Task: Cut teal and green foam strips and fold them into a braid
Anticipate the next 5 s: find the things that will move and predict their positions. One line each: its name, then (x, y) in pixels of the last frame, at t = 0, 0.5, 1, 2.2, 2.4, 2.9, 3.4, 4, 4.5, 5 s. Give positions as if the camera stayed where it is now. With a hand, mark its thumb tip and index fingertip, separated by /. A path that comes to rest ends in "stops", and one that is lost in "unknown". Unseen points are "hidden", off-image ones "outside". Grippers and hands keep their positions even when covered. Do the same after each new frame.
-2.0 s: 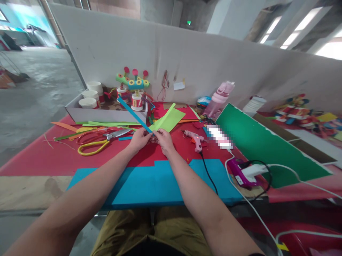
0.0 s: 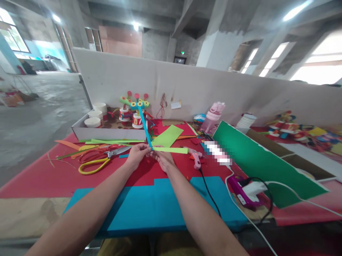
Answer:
teal and green foam strip braid: (152, 148) (151, 147) (155, 145) (153, 144) (153, 144) (160, 143) stops
left hand: (153, 148)/(151, 150) (152, 148)/(151, 150) (155, 150)/(154, 148) (151, 147)/(150, 149) (151, 146)/(149, 149) (152, 145)/(152, 151) (157, 143)/(156, 145) (156, 140)/(156, 142) stops
right hand: (153, 148)/(154, 147) (153, 147)/(153, 147) (156, 144)/(156, 145) (152, 146)/(151, 148) (152, 145)/(151, 147) (159, 142)/(158, 146) stops

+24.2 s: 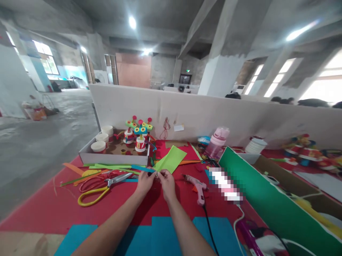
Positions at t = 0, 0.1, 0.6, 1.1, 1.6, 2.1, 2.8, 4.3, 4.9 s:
right hand: (158, 173)/(159, 174) (156, 173)/(158, 174) (158, 172)/(159, 172) (158, 172)/(159, 173) (158, 172)/(159, 173) (158, 172)/(159, 173) (157, 173)/(159, 174) (158, 172)/(159, 174) (185, 164)/(183, 165)

